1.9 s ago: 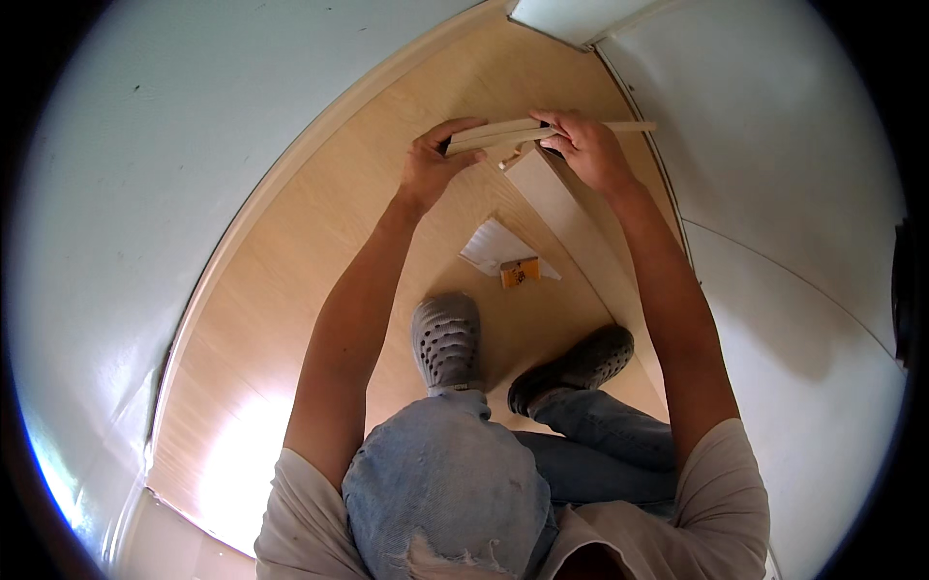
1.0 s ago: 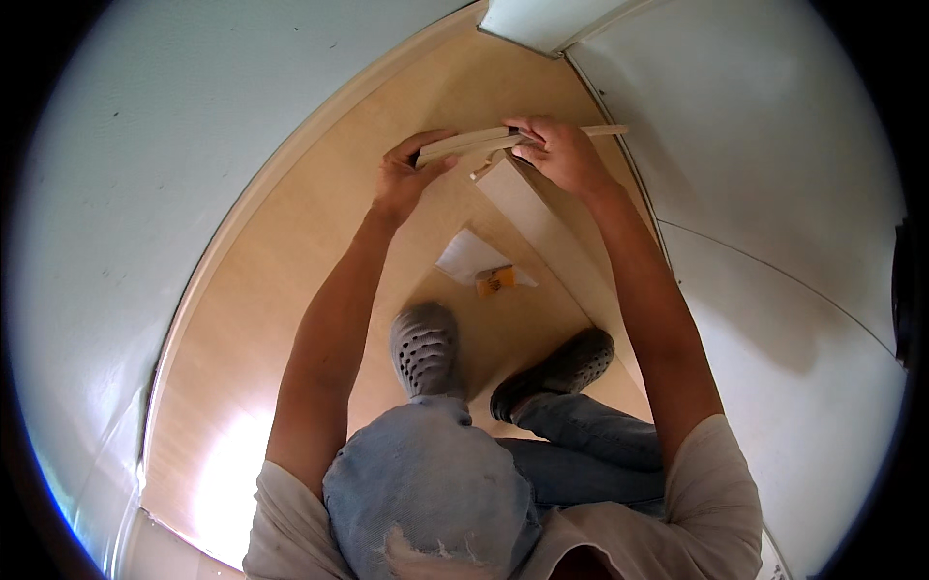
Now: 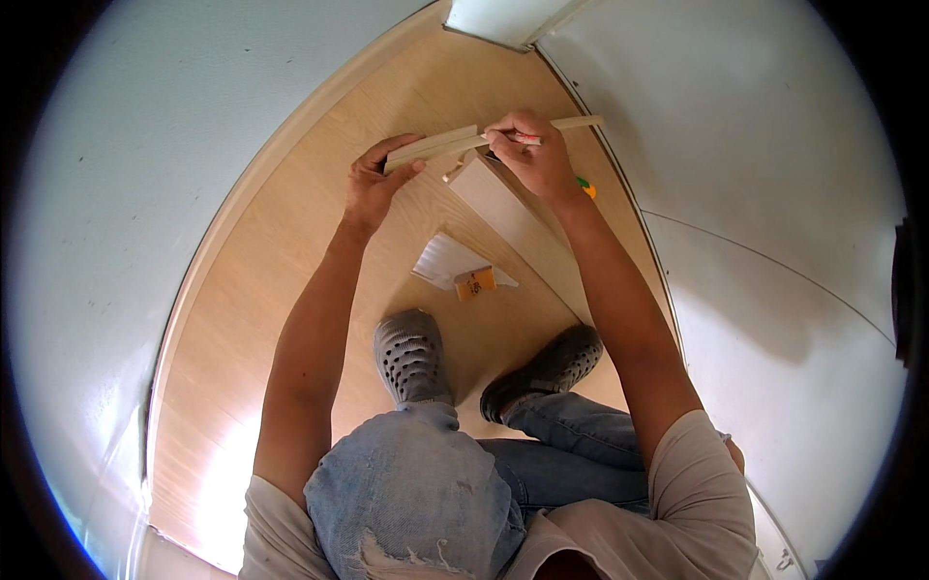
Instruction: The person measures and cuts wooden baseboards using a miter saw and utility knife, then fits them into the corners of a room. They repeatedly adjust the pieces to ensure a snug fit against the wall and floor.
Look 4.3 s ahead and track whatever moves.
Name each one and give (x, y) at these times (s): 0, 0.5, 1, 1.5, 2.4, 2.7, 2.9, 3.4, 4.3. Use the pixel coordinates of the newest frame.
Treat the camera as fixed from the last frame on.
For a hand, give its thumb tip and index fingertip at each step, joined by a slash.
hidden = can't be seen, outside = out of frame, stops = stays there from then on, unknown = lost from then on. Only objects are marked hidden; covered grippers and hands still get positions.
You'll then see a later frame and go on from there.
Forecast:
light wood baseboard piece: (486, 139) (486, 139) (486, 139) (488, 138) (599, 319) (593, 349) (585, 345) (576, 299) (582, 271)
short yellow-backed baseboard piece: (433, 144) (432, 142) (433, 140) (433, 141) (404, 163) (419, 171) stops
red and white pencil: (517, 138) (518, 139) (518, 137) (532, 127) (646, 333) (643, 366) (639, 364) (640, 325) (633, 289)
white paper scrap: (446, 261) (446, 261) (446, 261) (446, 261) (446, 261) (446, 261) (491, 269) (494, 248) (483, 271)
left hand: (423, 164)/(418, 140) (422, 164)/(417, 139) (422, 163)/(417, 139) (422, 164)/(419, 139) (453, 191)/(467, 154) (476, 214)/(490, 195) (477, 258)/(484, 236) (468, 266)/(486, 253) (446, 263)/(473, 251)
right hand: (495, 136)/(497, 135) (495, 138)/(497, 139) (495, 136)/(496, 137) (504, 127)/(503, 127) (629, 331)/(634, 314) (626, 364)/(631, 348) (620, 364)/(625, 349) (622, 328)/(629, 310) (622, 303)/(624, 286)

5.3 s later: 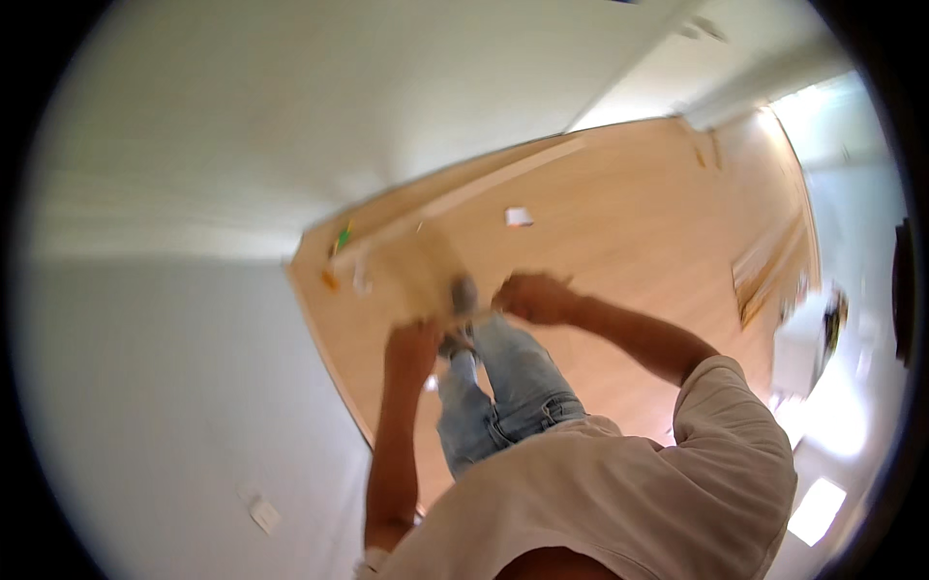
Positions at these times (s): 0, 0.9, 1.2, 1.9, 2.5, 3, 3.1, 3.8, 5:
light wood baseboard piece: (467, 318) (652, 288) (708, 252) (703, 186) (746, 136) (752, 131) (755, 130) (783, 101) (743, 60)
red and white pencil: hidden (751, 348) hidden hidden hidden hidden hidden hidden (772, 79)
left hand: (434, 335)/(428, 330) (633, 289)/(630, 285) (694, 241)/(694, 238) (702, 183)/(696, 180) (745, 135)/(740, 129) (753, 130)/(748, 125) (758, 131)/(752, 127) (782, 99)/(780, 97) (746, 65)/(744, 62)
right hand: (506, 312)/(496, 306) (753, 344)/(749, 343) (688, 399)/(684, 402) (774, 295)/(773, 290) (779, 246)/(777, 243) (801, 214)/(799, 211) (806, 208)/(804, 205) (800, 171)/(799, 172) (771, 77)/(770, 79)

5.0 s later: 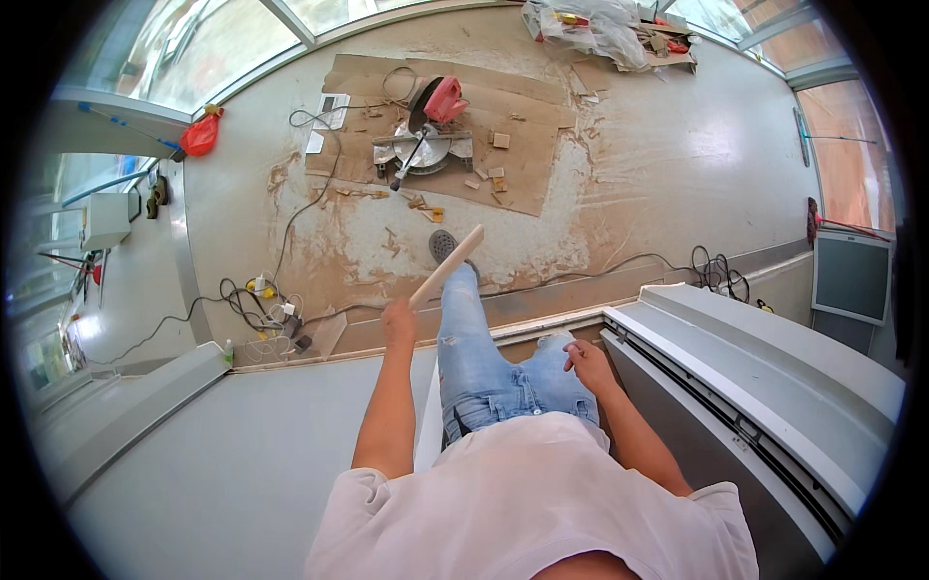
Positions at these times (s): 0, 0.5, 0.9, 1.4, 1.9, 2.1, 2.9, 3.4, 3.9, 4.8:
light wood baseboard piece: (443, 270) (421, 158) (421, 136) (424, 137) (427, 136) (429, 136) (429, 136) (428, 137) stops
left hand: (411, 308)/(406, 300) (388, 175)/(388, 168) (392, 142)/(389, 136) (394, 141)/(392, 133) (395, 140)/(393, 133) (398, 142)/(395, 135) (404, 143)/(399, 140) stops
right hand: (567, 346)/(563, 348) (448, 212)/(451, 216) (392, 189)/(398, 191) (388, 191)/(394, 185) (440, 195)/(439, 191) (454, 191)/(453, 189) (437, 70)/(441, 65) (410, 84)/(411, 77) (417, 90)/(418, 80) (416, 93)/(418, 83)

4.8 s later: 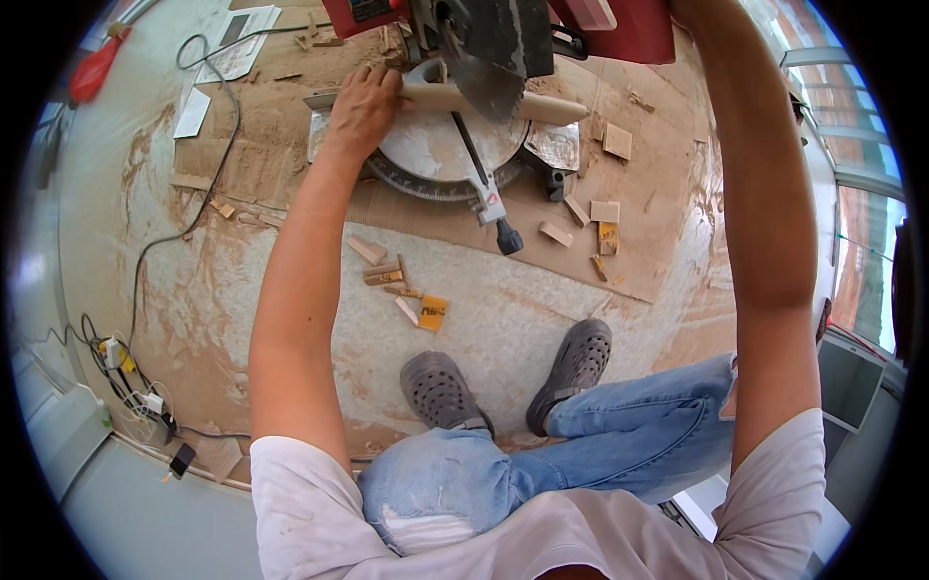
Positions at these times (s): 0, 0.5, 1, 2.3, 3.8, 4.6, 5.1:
light wood baseboard piece: (443, 97) (439, 99) (413, 99) (144, 303) outside outside outside
red miter saw: (462, 90) (460, 92) (460, 98) (454, 52) (454, 52) hidden hidden
left hand: (407, 99)/(394, 82) (405, 99)/(392, 88) (400, 104)/(388, 90) (113, 365)/(124, 311) outside outside outside
right hand: outside outside (600, 7)/outside (624, 14)/(602, 1) outside unknown

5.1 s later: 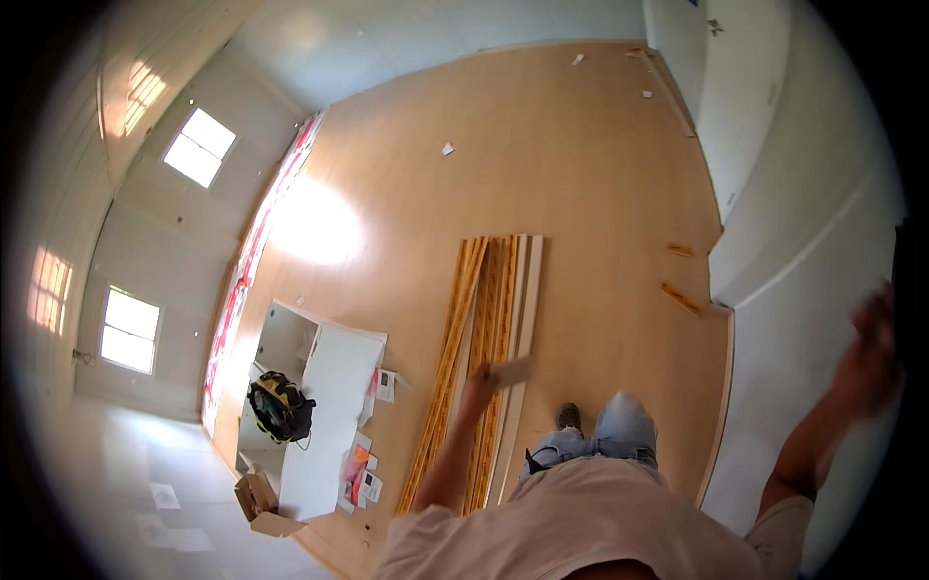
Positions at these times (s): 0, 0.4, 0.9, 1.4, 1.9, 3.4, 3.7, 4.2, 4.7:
light wood baseboard piece: (509, 373) (508, 270) (500, 179) (493, 119) (509, 163) (591, 22) (622, 39) (634, 61) (643, 64)
left hand: (494, 378)/(484, 366) (493, 275)/(486, 270) (482, 297)/(476, 305) (487, 119)/(485, 121) (500, 162)/(497, 168) (585, 19)/(585, 20) (615, 35)/(616, 35) (628, 57)/(629, 57) (637, 60)/(638, 60)

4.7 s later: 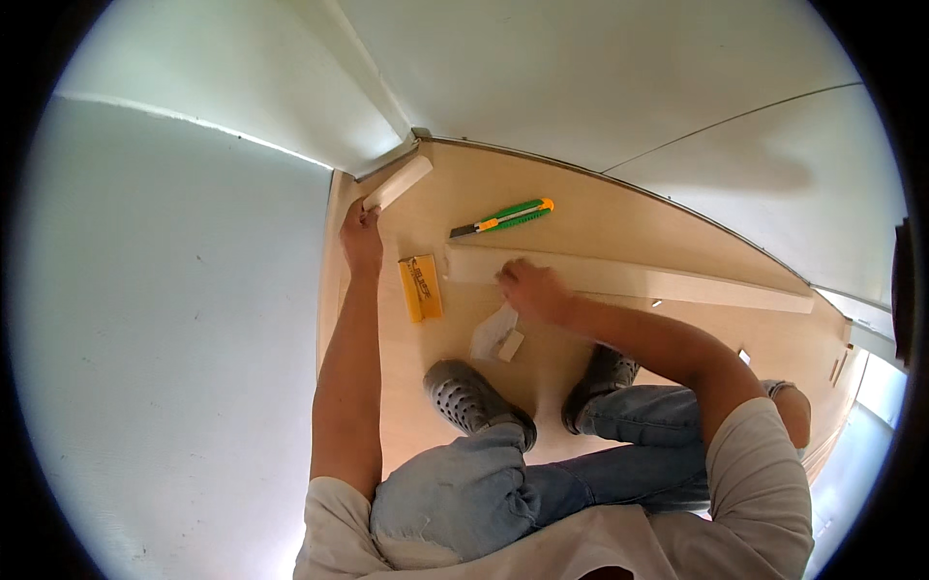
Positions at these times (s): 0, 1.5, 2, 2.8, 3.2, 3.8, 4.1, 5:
light wood baseboard piece: (396, 184) (391, 162) (388, 161) (389, 159) (389, 158) (391, 153) (375, 160) (379, 162)
tiny yellow-backed baseboard piece: (511, 345) (511, 345) (511, 345) (511, 345) (511, 345) (511, 345) (511, 345) (414, 139)
left hand: (374, 210)/(364, 198) (373, 171)/(377, 180) (381, 163)/(377, 180) (386, 155)/(383, 167) (386, 153)/(384, 164) (387, 151)/(389, 163) (366, 158)/(374, 172) (374, 157)/(382, 173)
right hand: (507, 294)/(505, 279) (413, 157)/(427, 145) (413, 156)/(428, 144) (415, 154)/(425, 139) (412, 153)/(425, 140) (480, 256)/(470, 249) (504, 338)/(494, 330) (420, 157)/(430, 140)

